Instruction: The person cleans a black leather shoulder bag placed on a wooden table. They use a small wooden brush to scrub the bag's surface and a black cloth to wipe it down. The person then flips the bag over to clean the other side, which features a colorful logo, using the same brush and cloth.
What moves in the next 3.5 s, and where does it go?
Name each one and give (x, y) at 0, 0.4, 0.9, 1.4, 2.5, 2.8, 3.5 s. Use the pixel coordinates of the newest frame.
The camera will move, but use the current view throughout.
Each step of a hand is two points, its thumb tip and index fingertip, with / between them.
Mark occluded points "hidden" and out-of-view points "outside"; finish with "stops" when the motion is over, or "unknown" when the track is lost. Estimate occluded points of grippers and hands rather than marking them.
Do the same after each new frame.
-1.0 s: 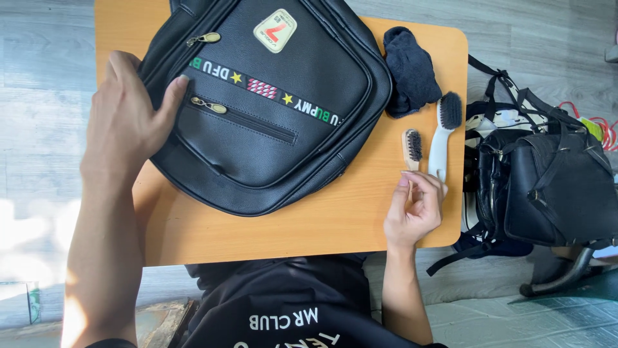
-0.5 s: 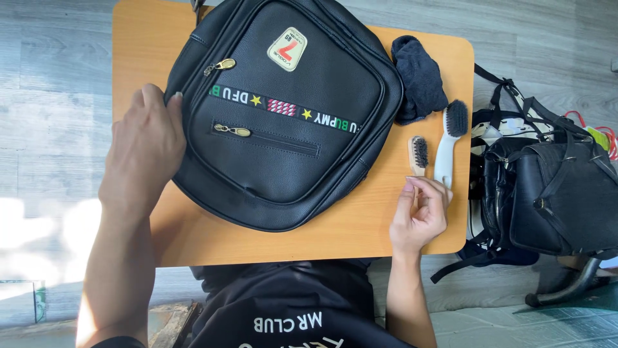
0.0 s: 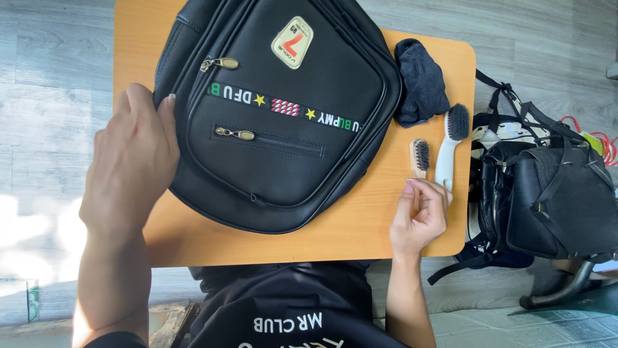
black leather shoulder bag: (280, 108) (281, 106) (290, 84) (297, 119) (293, 122) stops
small wooden brush: (420, 168) (420, 168) (420, 168) (420, 168) (417, 175) (417, 175) (344, 112)
left hand: (173, 102)/(151, 123) (181, 79)/(160, 100) (210, 75)/(164, 70) (227, 114)/(175, 120) (324, 175)/(337, 117) (323, 175)/(335, 117) (316, 163)/(293, 164)
right hand: (410, 186)/(410, 182) (369, 183)/(392, 155) (353, 162)/(408, 114) (369, 182)/(410, 130) (413, 188)/(420, 182) (409, 192)/(414, 184) (356, 118)/(356, 95)

